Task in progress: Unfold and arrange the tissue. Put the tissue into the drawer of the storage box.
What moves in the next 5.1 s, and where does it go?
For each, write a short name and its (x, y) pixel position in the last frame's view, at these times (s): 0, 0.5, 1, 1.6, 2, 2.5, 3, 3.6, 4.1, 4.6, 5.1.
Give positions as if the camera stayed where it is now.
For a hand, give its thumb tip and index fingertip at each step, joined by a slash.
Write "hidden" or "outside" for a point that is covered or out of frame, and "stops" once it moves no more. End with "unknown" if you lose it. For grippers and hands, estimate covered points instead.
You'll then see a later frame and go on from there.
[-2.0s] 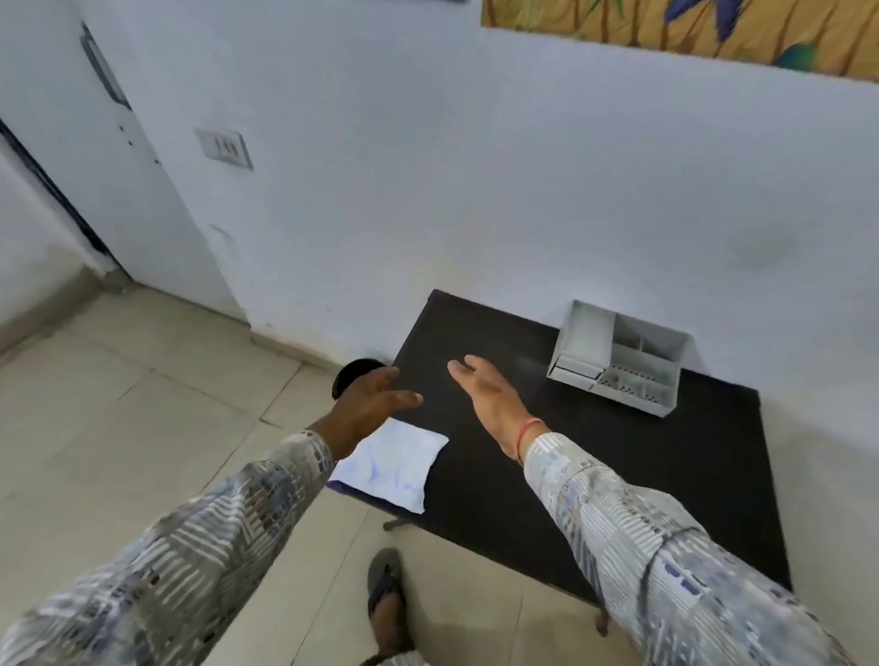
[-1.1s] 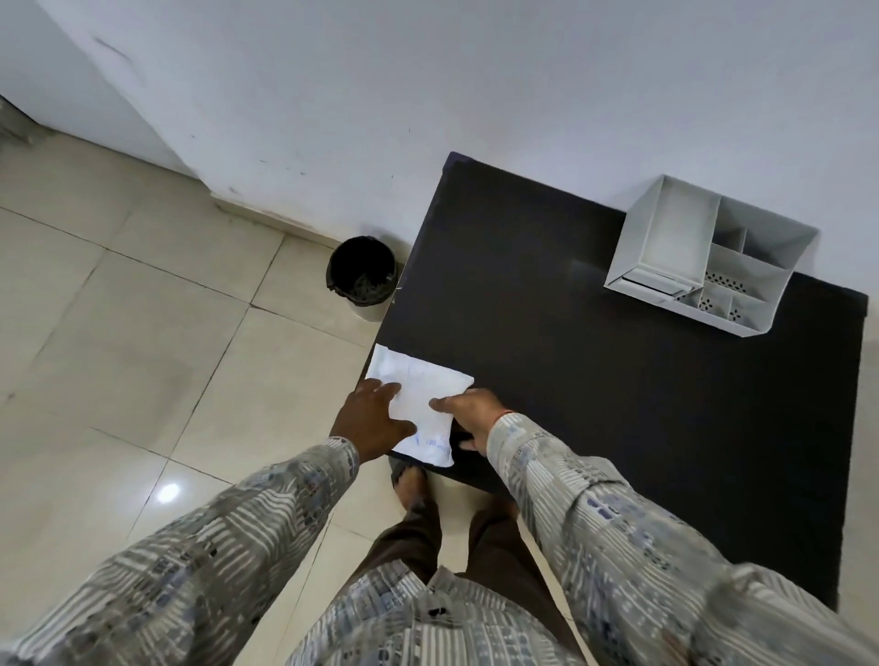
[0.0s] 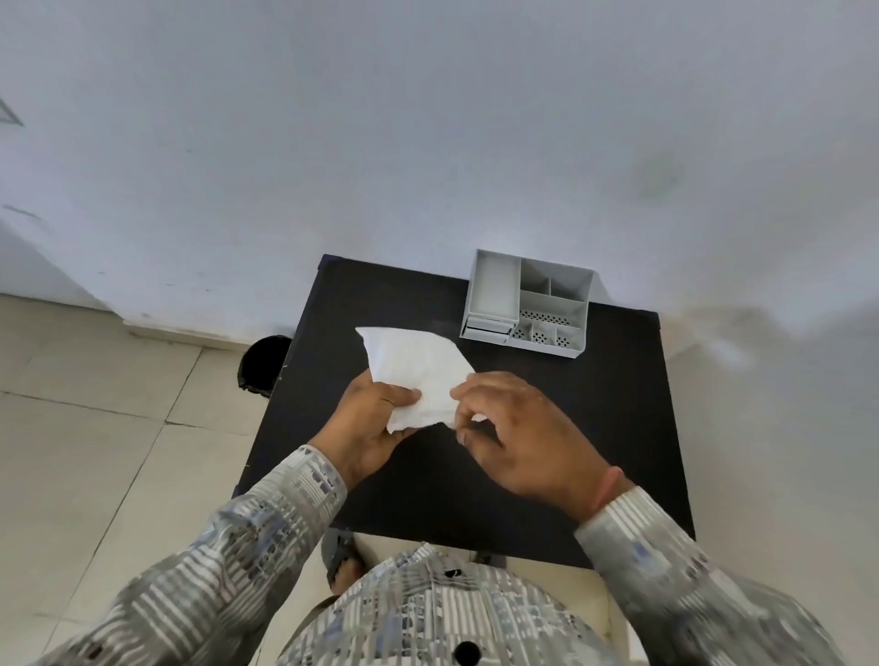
white tissue wrapper with blue print: (416, 375) (510, 398) (418, 420) (348, 404) (340, 415) (329, 430) (335, 440) (337, 441) (350, 446) stops
plain white tissue: hidden hidden hidden hidden hidden (408, 449) (405, 460) (417, 457) (458, 417) (470, 342) (518, 404)
left hand: (421, 397)/(418, 361) (438, 374)/(448, 379) (398, 391)/(394, 389) (335, 358)/(328, 359) (325, 389)/(322, 376) (312, 409)/(303, 389) (338, 483)/(374, 455) (336, 496)/(367, 453) (387, 432)/(405, 380) (470, 372)/(472, 358) (521, 445)/(517, 419)
right hand: (462, 430)/(461, 429) (541, 397)/(521, 381) (456, 426)/(430, 426) (395, 405)/(377, 406) (392, 425)/(379, 421) (410, 450)/(406, 437) (417, 463)/(421, 454) (454, 465)/(448, 454) (499, 402)/(487, 398) (545, 310)/(562, 302) (539, 379)/(537, 356)

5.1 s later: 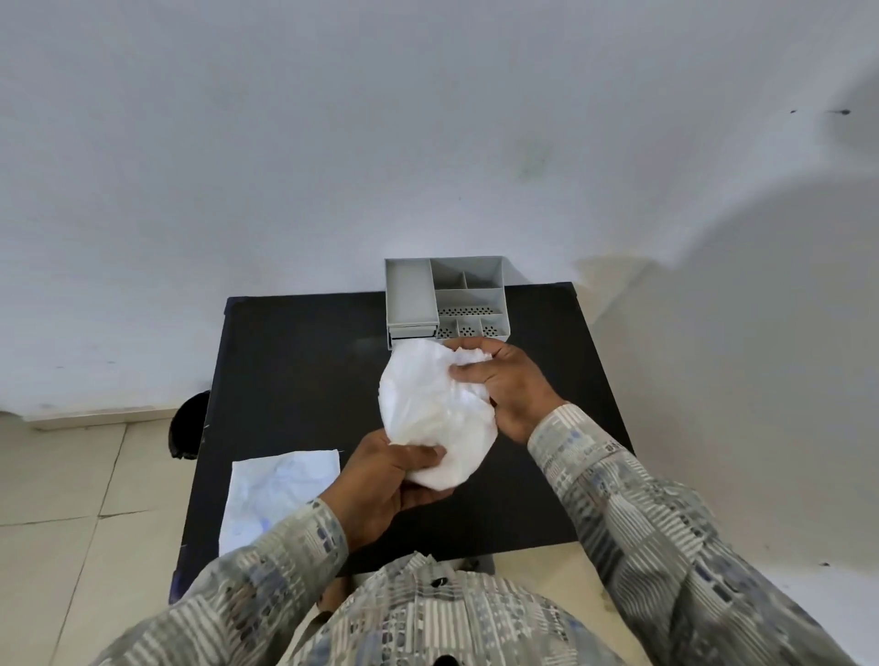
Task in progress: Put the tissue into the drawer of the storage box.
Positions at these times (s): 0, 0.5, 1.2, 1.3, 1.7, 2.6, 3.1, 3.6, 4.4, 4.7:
plain white tissue: (437, 409) (456, 385) (444, 400) (441, 404) (432, 392) (447, 382) (419, 376) (462, 379) (466, 357) (462, 360)
left hand: (446, 450)/(441, 424) (464, 402)/(448, 378) (416, 340)/(403, 323) (426, 377)/(424, 361) (410, 387)/(420, 373) (450, 419)/(438, 391) (423, 402)/(416, 383) (393, 337)/(395, 334) (398, 388)/(398, 387) (398, 399)/(392, 399)
right hand: (451, 380)/(445, 357) (547, 316)/(511, 328) (474, 407)/(458, 396) (471, 403)/(454, 397) (499, 428)/(473, 389) (458, 389)/(464, 377) (416, 395)/(416, 387) (466, 395)/(473, 382) (472, 369)/(479, 353) (468, 373)/(475, 356)

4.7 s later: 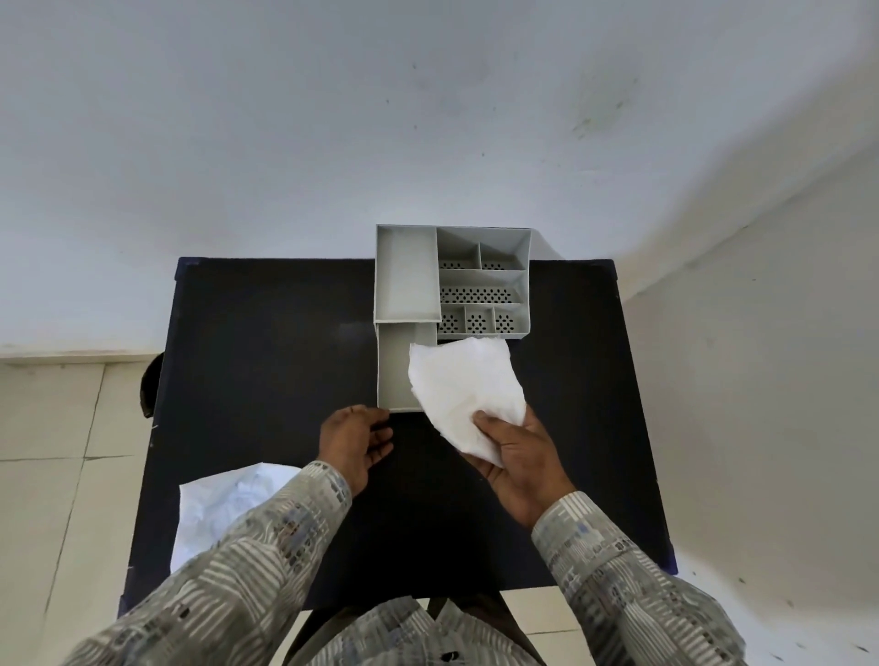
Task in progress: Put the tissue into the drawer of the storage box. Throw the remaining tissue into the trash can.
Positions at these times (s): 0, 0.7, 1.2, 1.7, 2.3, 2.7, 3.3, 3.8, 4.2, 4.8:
plain white tissue: (467, 393) (406, 390) (406, 367) (406, 363) (406, 359) (409, 358) (412, 334) (409, 335) hidden hidden
gray storage box drawer: (400, 365) (373, 345) (373, 345) (373, 345) (373, 345) (388, 349) (402, 337) (406, 339) (404, 332) (407, 339)
left hand: (384, 417)/(377, 411) (388, 414)/(362, 380) (377, 389)/(379, 385) (383, 363)/(383, 340) (406, 385)/(386, 334) (397, 395)/(403, 345) (393, 348)/(395, 328) (391, 347)/(387, 328) (385, 359)/(385, 358) (289, 464)/(284, 437)
right hand: (473, 416)/(485, 385) (427, 415)/(441, 374) (423, 385)/(426, 371) (416, 374)/(428, 338) (421, 377)/(429, 341) (408, 392)/(426, 338) (431, 358)/(432, 322) (438, 368)/(427, 331) (422, 369)/(416, 346) (330, 455)/(345, 436)

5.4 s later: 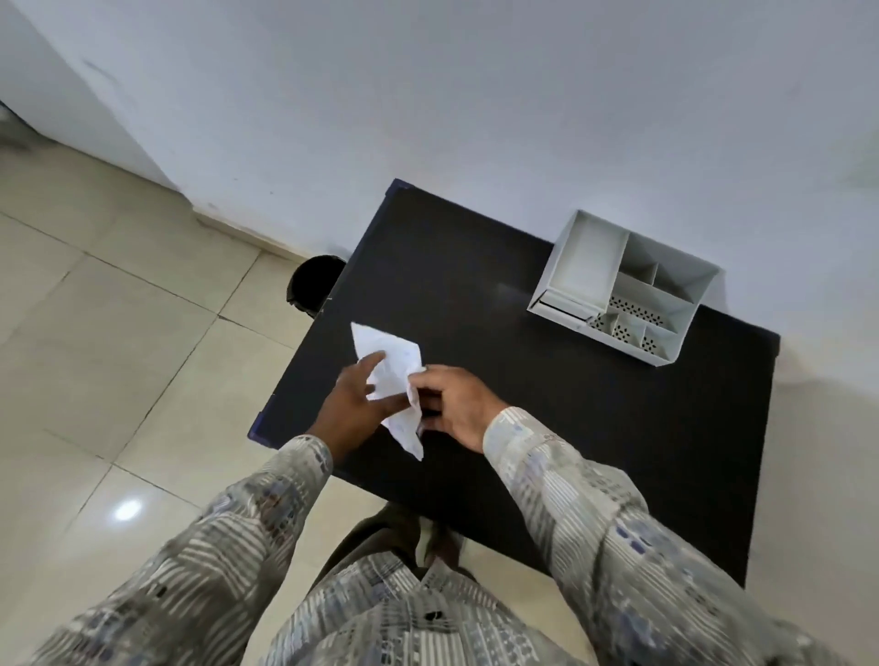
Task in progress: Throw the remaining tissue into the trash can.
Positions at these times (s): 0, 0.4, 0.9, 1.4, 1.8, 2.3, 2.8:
white tissue wrapper with blue print: (390, 382) (356, 380) (194, 418) outside (67, 144) (218, 160) (310, 270)
left hand: (416, 393)/(385, 356) (345, 362)/(347, 346) (178, 434)/(173, 399) outside outside (161, 124)/(176, 151) (279, 228)/(276, 237)
right hand: (411, 383)/(400, 387) (454, 399)/(442, 377) (176, 393)/(206, 358) outside (96, 170)/(105, 180) (225, 178)/(227, 186) (312, 271)/(310, 286)

